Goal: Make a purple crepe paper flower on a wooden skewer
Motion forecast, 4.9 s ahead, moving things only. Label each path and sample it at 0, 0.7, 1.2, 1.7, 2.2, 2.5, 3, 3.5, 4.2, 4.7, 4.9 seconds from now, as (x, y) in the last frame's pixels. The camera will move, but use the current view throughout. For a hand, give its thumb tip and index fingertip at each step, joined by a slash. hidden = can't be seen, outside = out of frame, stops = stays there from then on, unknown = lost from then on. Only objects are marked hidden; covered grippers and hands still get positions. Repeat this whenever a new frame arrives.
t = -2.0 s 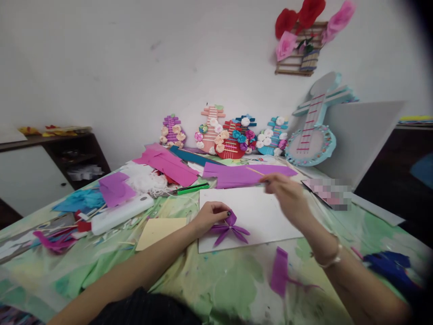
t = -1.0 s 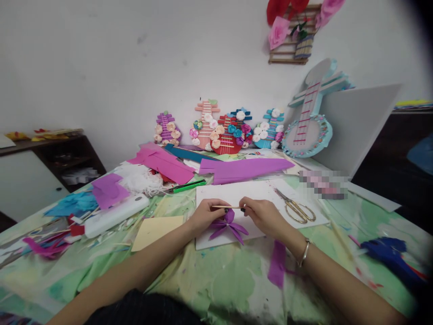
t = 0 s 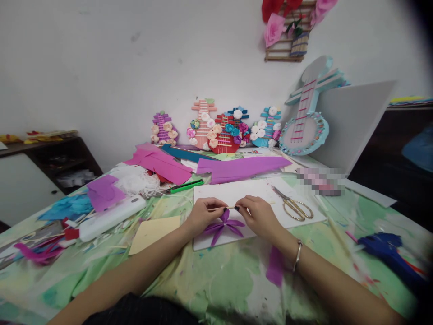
purple crepe paper flower: (224, 225) (228, 215) (227, 211) (224, 210) (224, 211) (225, 210) (221, 220) (221, 222) (226, 214) stops
left hand: (226, 210)/(228, 208) (228, 212)/(227, 203) (227, 212)/(226, 196) (226, 214)/(227, 199) (225, 213)/(227, 200) (225, 212)/(227, 200) (225, 206)/(228, 204) (225, 203)/(223, 203) (227, 213)/(225, 194) (222, 216)/(227, 196) (221, 217)/(226, 196)
right hand: (239, 206)/(236, 209) (233, 207)/(240, 211) (231, 208)/(237, 211) (231, 211)/(225, 207) (231, 211)/(228, 211) (233, 209)/(230, 210) (233, 211)/(229, 212) (231, 213)/(228, 213) (234, 207)/(231, 210) (235, 205)/(230, 208) (235, 204)/(231, 208)

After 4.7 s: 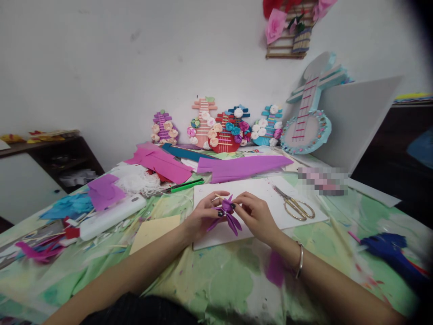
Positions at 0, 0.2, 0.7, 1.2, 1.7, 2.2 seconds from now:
purple crepe paper flower: (227, 213) (226, 213) (225, 214) (222, 218) stops
left hand: (222, 215)/(227, 195) (221, 216)/(226, 195) (216, 203)/(225, 198) (228, 207)/(223, 208) (227, 207)/(221, 212) (230, 210)/(222, 213)

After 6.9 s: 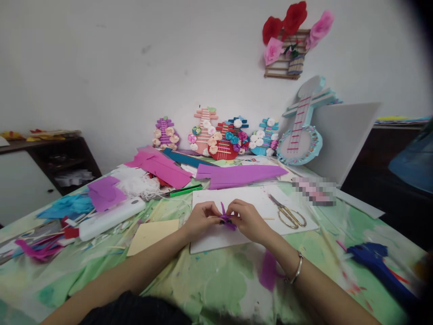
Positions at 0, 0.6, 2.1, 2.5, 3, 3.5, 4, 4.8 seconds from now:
wooden skewer: (267, 219) (267, 219) (250, 211) (250, 211) (250, 212) (249, 212) (241, 213) (238, 213)

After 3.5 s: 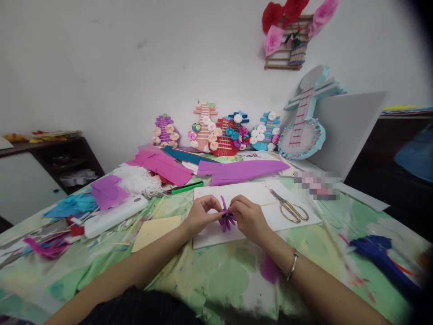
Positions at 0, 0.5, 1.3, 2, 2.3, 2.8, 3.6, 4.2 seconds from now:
purple crepe paper flower: (227, 215) (225, 213) (227, 222) stops
wooden skewer: (250, 208) (242, 208) (239, 208) (236, 208) stops
left hand: (227, 215)/(220, 211) (225, 213)/(220, 211) (228, 219)/(224, 216) (227, 216)/(225, 214) (228, 213)/(229, 210) (228, 217)/(228, 213) (228, 215)/(224, 208) (227, 214)/(227, 203)
right hand: (235, 209)/(230, 214) (237, 207)/(234, 211) (232, 211)/(228, 209) (231, 211)/(230, 213) (229, 212)/(231, 213) (229, 212)/(232, 213) (232, 215)/(229, 213) (234, 208)/(224, 207)

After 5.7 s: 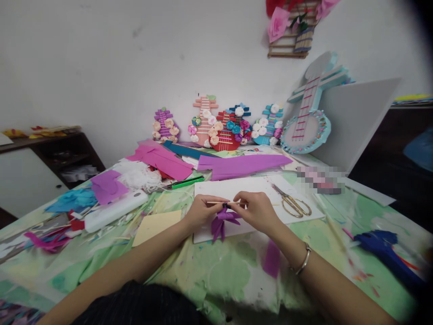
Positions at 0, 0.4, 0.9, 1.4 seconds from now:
right hand: (230, 204)/(232, 203) (235, 203)/(236, 210) (230, 201)/(241, 211) (230, 202)/(239, 208)

